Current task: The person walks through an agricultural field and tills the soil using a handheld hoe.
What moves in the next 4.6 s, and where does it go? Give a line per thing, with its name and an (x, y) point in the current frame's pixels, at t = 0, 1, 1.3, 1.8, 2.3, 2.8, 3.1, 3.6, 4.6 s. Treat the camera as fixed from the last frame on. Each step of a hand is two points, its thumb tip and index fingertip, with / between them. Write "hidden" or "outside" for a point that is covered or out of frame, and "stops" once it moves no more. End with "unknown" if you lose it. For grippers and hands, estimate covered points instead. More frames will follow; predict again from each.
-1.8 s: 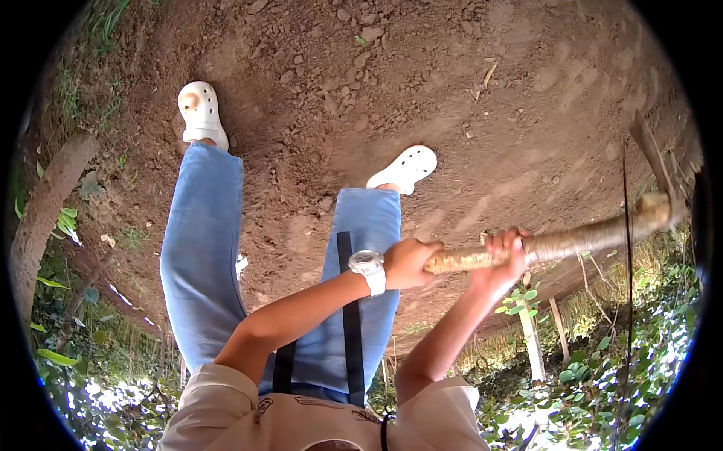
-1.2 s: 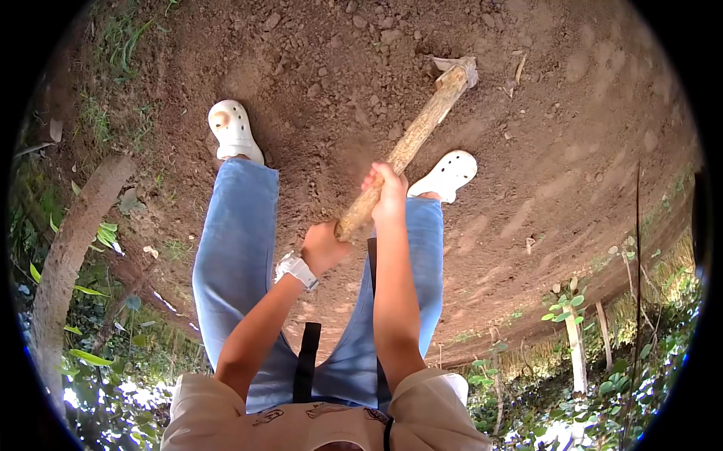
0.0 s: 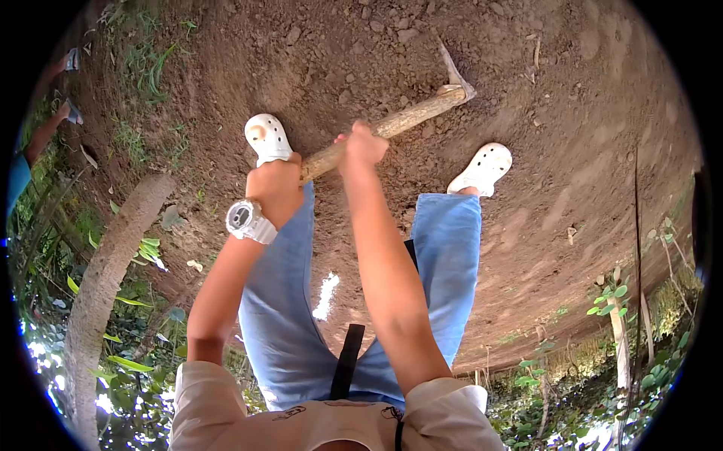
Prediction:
wooden-handled hoe: (398, 122) (342, 120) (405, 160) (415, 140) (406, 108) (436, 188) (495, 322) (571, 343) (531, 390)
left hand: (292, 187)/(289, 170) (370, 249)/(365, 243) (393, 284)/(381, 278) (388, 245)/(378, 238) (381, 217)/(370, 212) (382, 305)/(372, 296) (434, 403)/(422, 396) (487, 392)/(483, 387) (523, 384)/(516, 379)
right hand: (356, 122)/(362, 134) (334, 167)/(353, 157) (385, 213)/(396, 205) (388, 185)/(397, 175) (380, 151)/(388, 141) (397, 235)/(411, 222) (455, 340)/(458, 327) (561, 292)/(565, 272) (530, 385)/(531, 384)

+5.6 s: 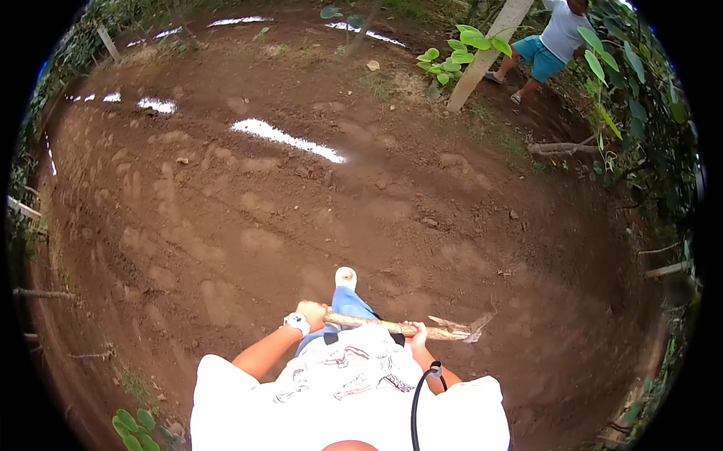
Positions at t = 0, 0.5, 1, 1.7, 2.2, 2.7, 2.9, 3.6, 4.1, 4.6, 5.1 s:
wooden-handled hoe: (398, 329) (371, 239) (363, 164) (371, 132) (370, 121) (357, 125) (357, 123) (320, 122) (318, 136) (345, 131) (341, 145)
left hand: (321, 319)/(320, 315) (314, 285)/(308, 283) (312, 201)/(305, 203) (324, 111)/(325, 109) (317, 105)/(317, 104) (299, 106)/(304, 108) (303, 100)/(302, 102) (273, 106)/(274, 106) (270, 139)/(268, 140) (327, 150)/(323, 148) (334, 156)/(331, 158)
right hand: (414, 322)/(412, 324) (376, 229)/(375, 231) (365, 161)/(365, 165) (375, 150)/(384, 147) (380, 128)/(379, 134) (360, 129)/(360, 134) (366, 130)/(365, 138) (343, 135)/(343, 142) (326, 138)/(329, 144) (348, 127)/(350, 129) (343, 139)/(345, 141)

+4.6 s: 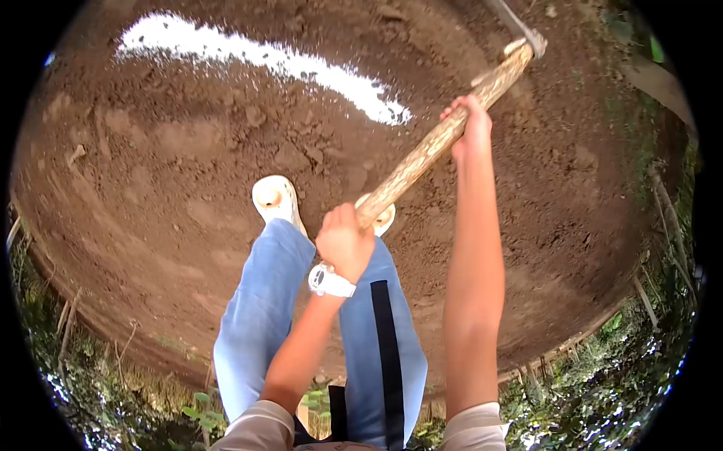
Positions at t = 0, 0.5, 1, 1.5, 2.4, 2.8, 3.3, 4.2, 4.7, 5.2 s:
wooden-handled hoe: (445, 134) (413, 155) (419, 157) (414, 201) (402, 196) (323, 66) (271, 174) (193, 89) (132, 134) (121, 40)
left hand: (367, 228)/(356, 219) (386, 241)/(376, 234) (395, 272)/(380, 267) (364, 332)/(357, 321) (360, 314)/(347, 304) (292, 203)/(283, 184) (245, 321)/(239, 306) (174, 219)/(175, 205) (117, 277)/(117, 264) (97, 146)/(102, 137)
right hand: (457, 101)/(459, 102) (421, 104)/(424, 106) (419, 119)/(422, 122) (401, 193)/(410, 188) (380, 206)/(395, 206) (307, 78)/(329, 79) (240, 206)/(263, 201) (180, 117)/(191, 127) (127, 171)/(132, 181) (124, 50)/(129, 70)

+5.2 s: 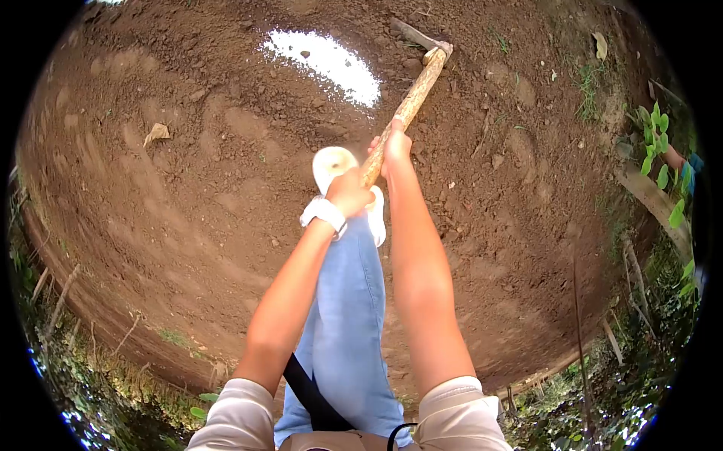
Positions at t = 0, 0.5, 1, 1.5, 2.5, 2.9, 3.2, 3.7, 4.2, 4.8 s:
wooden-handled hoe: (408, 109) (339, 172) (312, 88) (283, 131) (260, 95) (234, 59) (246, 68) (273, 107) (276, 23) (271, 103)
left hand: (370, 196)/(363, 185) (282, 270)/(279, 260) (262, 166)/(260, 156) (237, 245)/(236, 231) (233, 206)/(230, 200) (250, 128)/(246, 129) (258, 156)/(254, 153) (245, 217)/(243, 201) (252, 125)/(248, 115) (228, 194)/(228, 184)
right hand: (399, 116)/(385, 131) (323, 197)/(312, 204) (310, 104)/(297, 115) (259, 162)/(254, 175) (242, 123)/(241, 137) (231, 72)/(241, 87) (242, 85)/(253, 101) (261, 124)/(262, 140) (263, 43)/(269, 59) (250, 121)/(255, 140)

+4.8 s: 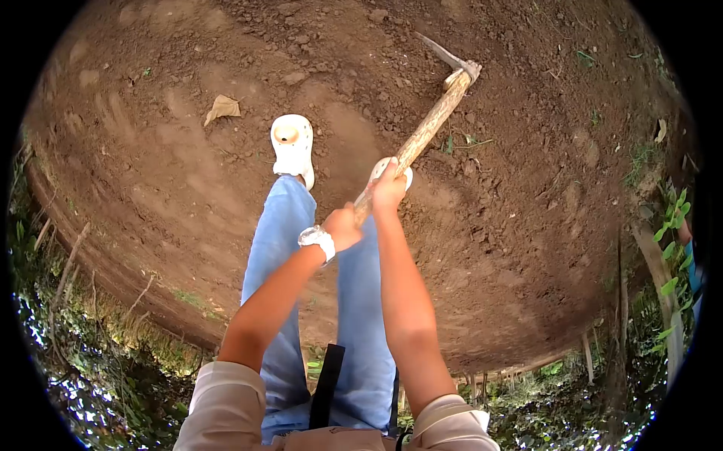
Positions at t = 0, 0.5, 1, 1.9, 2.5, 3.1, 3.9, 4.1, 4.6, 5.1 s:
wooden-handled hoe: (419, 139) (479, 151) (470, 111) (412, 151) (377, 178) (505, 183) (463, 170) (454, 183) (428, 213) (434, 207)
left hand: (358, 228)/(353, 213) (389, 235)/(384, 215) (422, 198)/(411, 181) (362, 239)/(352, 227) (319, 278)/(307, 266) (420, 249)/(415, 232) (405, 252)/(399, 238) (392, 261)/(386, 251) (362, 300)/(355, 287) (369, 293)/(365, 281)
right hand: (396, 154)/(388, 169) (437, 163)/(440, 168) (444, 121)/(440, 127) (385, 158)/(383, 168) (344, 197)/(346, 204) (471, 189)/(469, 197) (431, 184)/(429, 192) (424, 194)/(421, 200) (392, 234)/(392, 239) (399, 229)/(402, 235)

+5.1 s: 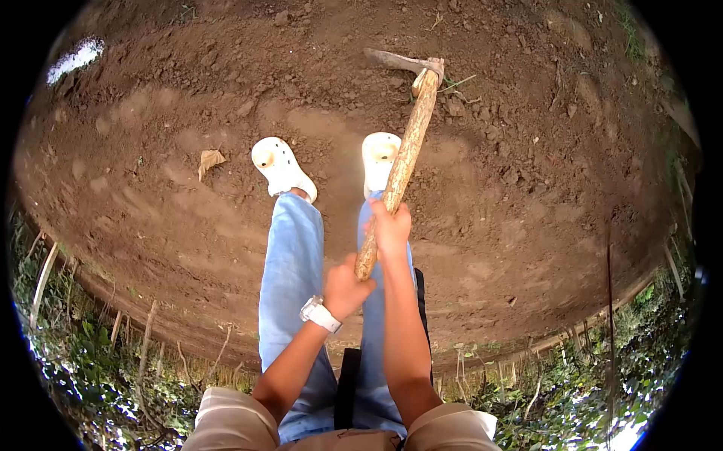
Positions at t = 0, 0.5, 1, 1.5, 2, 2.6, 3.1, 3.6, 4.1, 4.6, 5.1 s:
wooden-handled hoe: (404, 161) (425, 138) (421, 169) (388, 169) (404, 177) (381, 207) (387, 198) (395, 199) (403, 185) (387, 202) (382, 192)
left hand: (369, 279)/(361, 267) (395, 253)/(383, 243) (373, 291)/(361, 278) (353, 281)/(344, 272) (369, 294)/(358, 283) (352, 305)/(343, 296) (360, 298)/(352, 288) (379, 295)/(373, 285) (372, 286)/(366, 269) (359, 307)/(352, 289) (357, 289)/(347, 277)
right hand: (373, 200)/(382, 205) (398, 166)/(405, 171) (387, 203)/(393, 207) (357, 218)/(363, 220) (371, 222)/(379, 224) (356, 243)/(360, 247) (362, 237)/(368, 239) (374, 233)/(378, 232) (377, 216)/(383, 216) (360, 235)/(369, 234) (355, 228)/(365, 225)

